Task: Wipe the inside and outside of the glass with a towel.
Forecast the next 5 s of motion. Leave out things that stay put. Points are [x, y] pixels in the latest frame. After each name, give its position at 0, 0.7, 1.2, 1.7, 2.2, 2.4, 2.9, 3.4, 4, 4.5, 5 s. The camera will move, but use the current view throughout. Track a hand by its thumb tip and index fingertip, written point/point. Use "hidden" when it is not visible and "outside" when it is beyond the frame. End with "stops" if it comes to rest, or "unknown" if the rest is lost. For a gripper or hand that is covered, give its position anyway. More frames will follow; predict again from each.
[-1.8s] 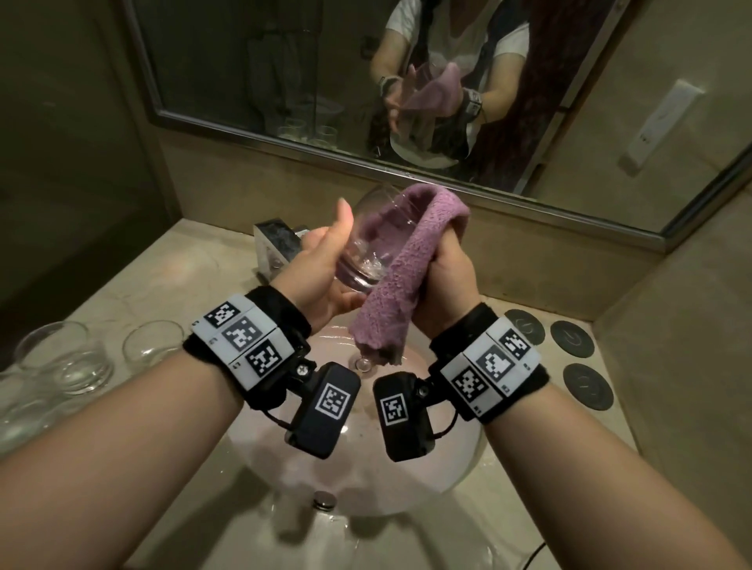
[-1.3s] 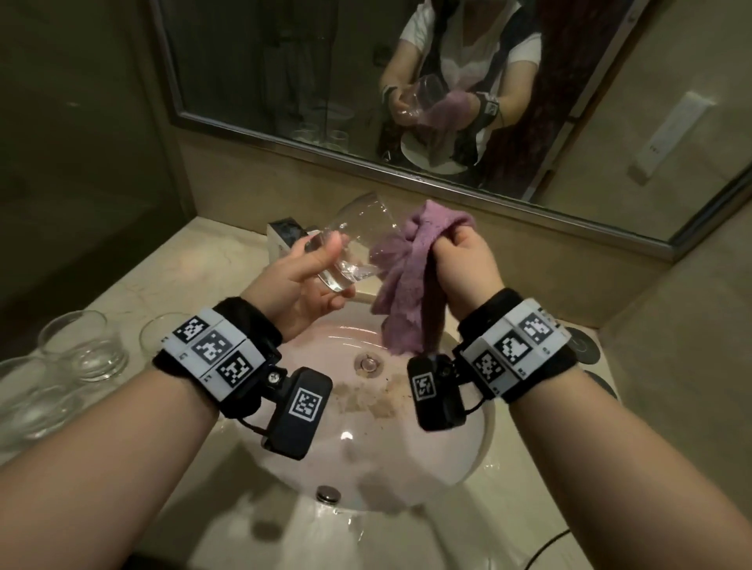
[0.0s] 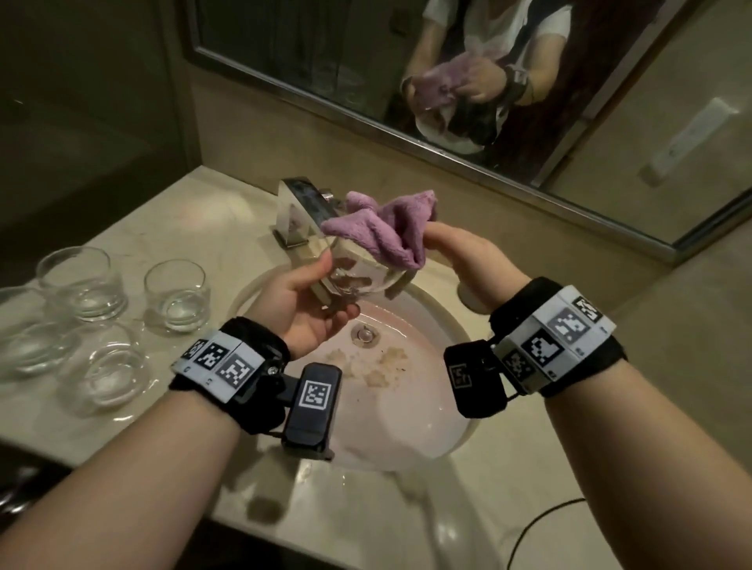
pink and grey towel: [388, 229] [393, 258] [398, 311] [436, 309] [443, 327] [444, 315] [455, 299] [451, 281] [454, 271] [446, 266] [444, 262]
clear glass tumbler: [362, 264] [363, 274] [364, 311] [416, 310] [431, 325] [431, 315] [444, 300] [443, 282] [445, 272] [437, 266] [436, 262]
left hand: [335, 252]/[360, 271] [346, 254]/[350, 263] [356, 299]/[360, 287] [407, 307]/[407, 288] [428, 318]/[418, 299] [435, 321]/[413, 287] [446, 331]/[442, 272] [423, 245]/[438, 290] [453, 270]/[418, 233] [432, 270]/[410, 227] [441, 253]/[418, 252]
right hand: [400, 232]/[372, 232] [416, 251]/[436, 213] [411, 306]/[410, 303] [473, 330]/[465, 295] [430, 368]/[426, 326] [434, 359]/[431, 312] [445, 319]/[438, 297] [441, 304]/[449, 279] [452, 274]/[448, 265] [468, 261]/[435, 263] [429, 281]/[439, 261]

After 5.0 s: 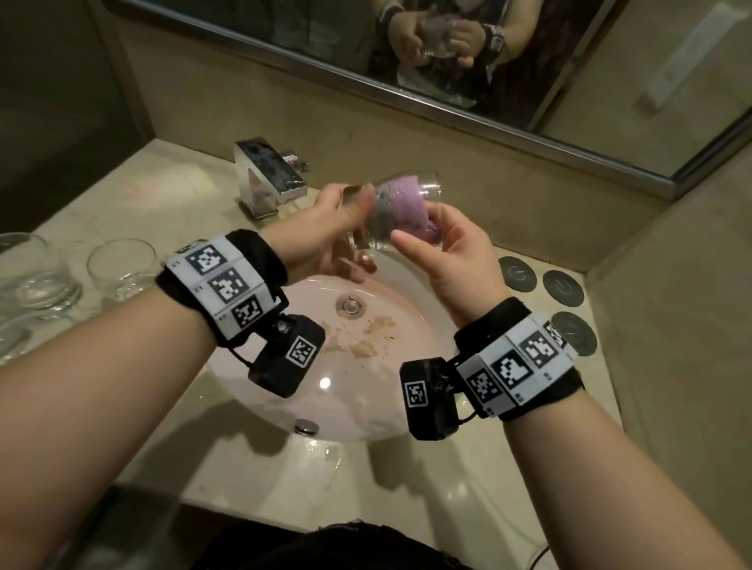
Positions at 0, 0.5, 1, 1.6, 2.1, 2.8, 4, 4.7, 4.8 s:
pink and grey towel: [402, 210] [406, 196] [397, 191] [398, 192] [401, 188] [430, 193] [408, 190] [417, 182] [415, 184]
clear glass tumbler: [394, 212] [395, 197] [389, 192] [390, 194] [396, 190] [397, 193] [383, 193] [389, 185] [388, 187]
left hand: [389, 197]/[380, 205] [382, 235]/[384, 155] [383, 178]/[363, 167] [386, 174]/[373, 192] [381, 144]/[382, 179] [397, 182]/[374, 163] [376, 145]/[373, 184] [385, 162]/[367, 160] [384, 200]/[373, 141]
right hand: [388, 234]/[397, 210] [401, 215]/[391, 190] [389, 213]/[388, 189] [393, 220]/[394, 191] [399, 215]/[400, 184] [458, 229]/[431, 174] [407, 179]/[405, 162] [412, 184]/[407, 162] [411, 174]/[417, 152]

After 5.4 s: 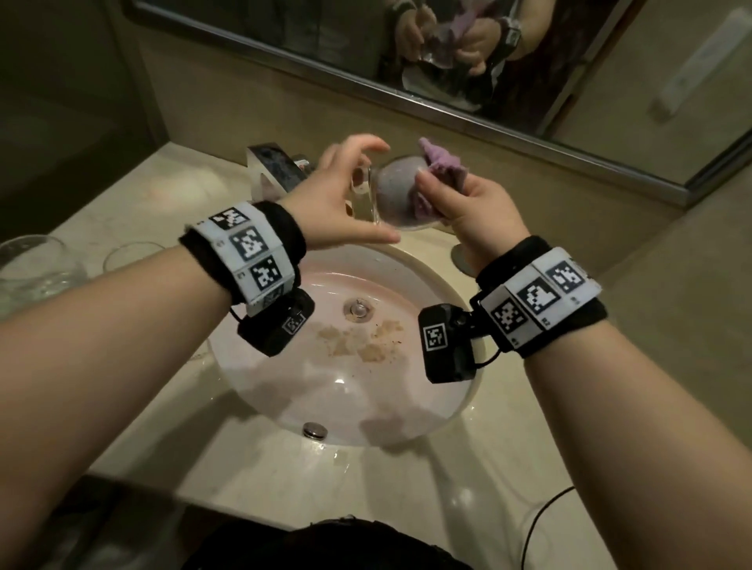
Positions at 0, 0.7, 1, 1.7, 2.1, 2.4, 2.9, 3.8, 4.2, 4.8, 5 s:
pink and grey towel: [421, 186] [417, 190] [413, 170] [395, 190] [381, 220] [382, 209] [488, 138] [419, 184] [417, 174] [582, 355] [671, 387]
clear glass tumbler: [397, 193] [391, 199] [387, 191] [383, 219] [374, 251] [379, 250] [370, 223] [353, 187] [345, 191] [461, 309] [494, 344]
left hand: [395, 234]/[385, 147] [387, 247]/[382, 158] [398, 208]/[381, 190] [396, 251]/[367, 149] [388, 264]/[375, 153] [396, 262]/[378, 167] [372, 217]/[368, 181] [335, 162]/[352, 162] [341, 171]/[352, 178] [480, 343]/[479, 266] [526, 386]/[528, 314]
right hand: [411, 174]/[415, 148] [415, 175]/[406, 172] [406, 197]/[405, 176] [399, 224]/[395, 200] [391, 240]/[379, 220] [391, 228]/[389, 220] [496, 131]/[486, 100] [407, 217]/[391, 203] [398, 207]/[390, 189] [601, 357]/[605, 343] [674, 388]/[697, 379]

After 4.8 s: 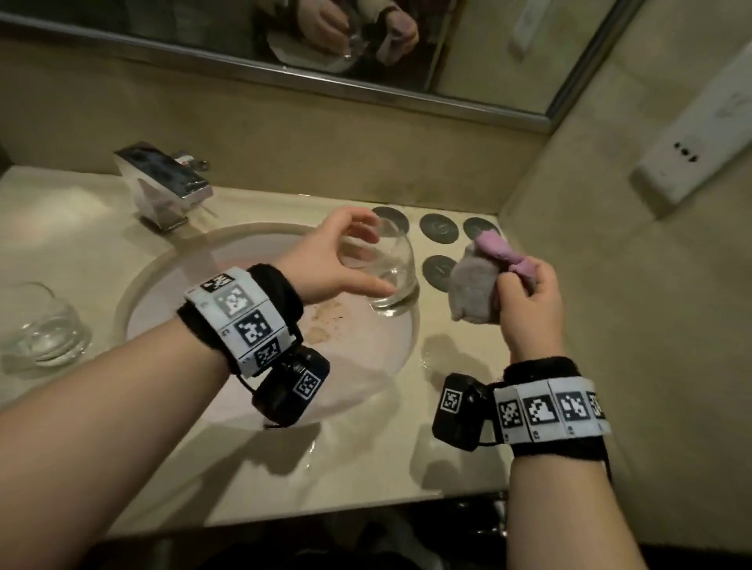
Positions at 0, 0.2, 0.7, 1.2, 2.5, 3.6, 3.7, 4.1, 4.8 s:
pink and grey towel: [485, 277] [556, 283] [564, 289] [558, 290] [137, 333] [329, 267] [344, 259] [364, 228] [239, 212]
clear glass tumbler: [382, 268] [427, 294] [460, 321] [465, 325] [482, 325] stops
clear glass tumbler: hidden hidden hidden hidden outside [131, 282] [162, 247] [211, 225] [214, 239]
left hand: [396, 290]/[382, 221] [450, 318]/[439, 256] [478, 340]/[472, 284] [482, 346]/[474, 289] outside [109, 275]/[121, 268] [129, 259]/[140, 251] [179, 242]/[191, 237] [215, 235]/[219, 228]
right hand: [500, 275]/[500, 262] [559, 284]/[572, 272] [562, 289]/[580, 285] [552, 291]/[567, 280] [152, 302]/[152, 318] [332, 266]/[335, 250] [359, 259]/[341, 235] [372, 225]/[365, 208] [233, 194]/[244, 149]

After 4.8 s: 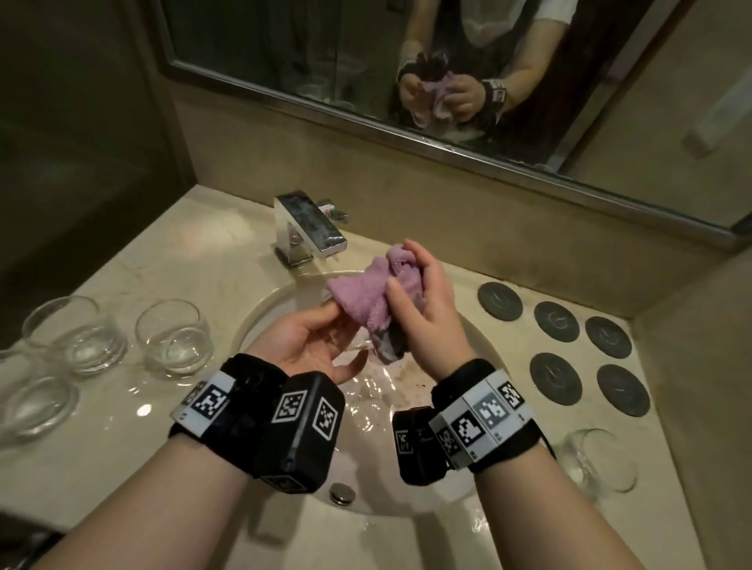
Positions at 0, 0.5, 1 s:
pink and grey towel: [380, 296] [425, 285] [427, 274]
clear glass tumbler: [353, 323] [389, 278] [389, 278]
left hand: [346, 305]/[352, 299] [393, 300]/[404, 296] [393, 280]/[406, 281]
right hand: [380, 280]/[400, 237] [424, 252]/[396, 242] [428, 246]/[419, 239]

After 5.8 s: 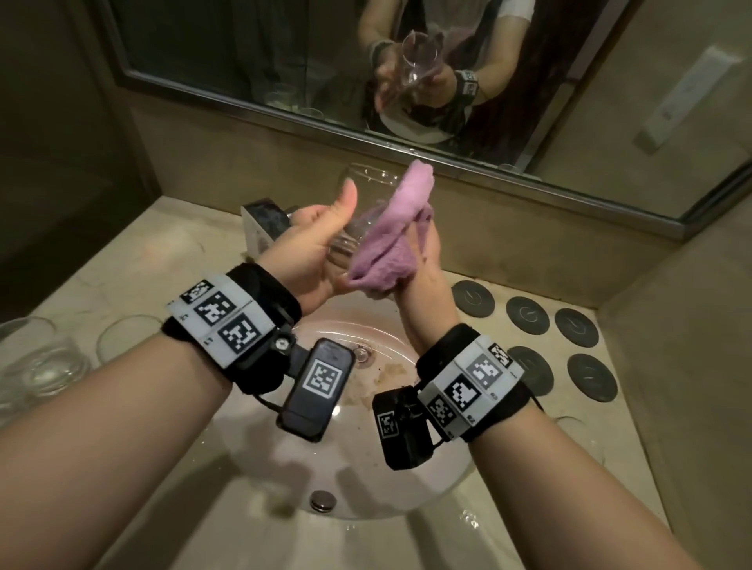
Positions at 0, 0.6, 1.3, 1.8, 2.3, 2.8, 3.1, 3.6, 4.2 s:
pink and grey towel: [394, 233] [384, 237] [379, 227] [416, 224] [382, 228] [385, 254] [377, 243] [379, 250] [394, 257]
clear glass tumbler: [364, 217] [349, 204] [354, 224] [349, 247] [355, 259] [370, 261] [363, 257] [371, 253] [387, 257]
left hand: [364, 179]/[364, 213] [357, 258]/[357, 195] [350, 212]/[368, 225] [350, 284]/[360, 227] [333, 242]/[344, 261] [344, 243]/[355, 253] [345, 229]/[359, 249] [369, 256]/[352, 231] [394, 278]/[385, 221]
right hand: [391, 208]/[404, 203] [383, 221]/[400, 190] [406, 217]/[402, 206] [449, 192]/[440, 190] [400, 215]/[396, 204] [414, 225]/[414, 191] [414, 248]/[392, 221] [414, 282]/[376, 237] [387, 300]/[375, 261]

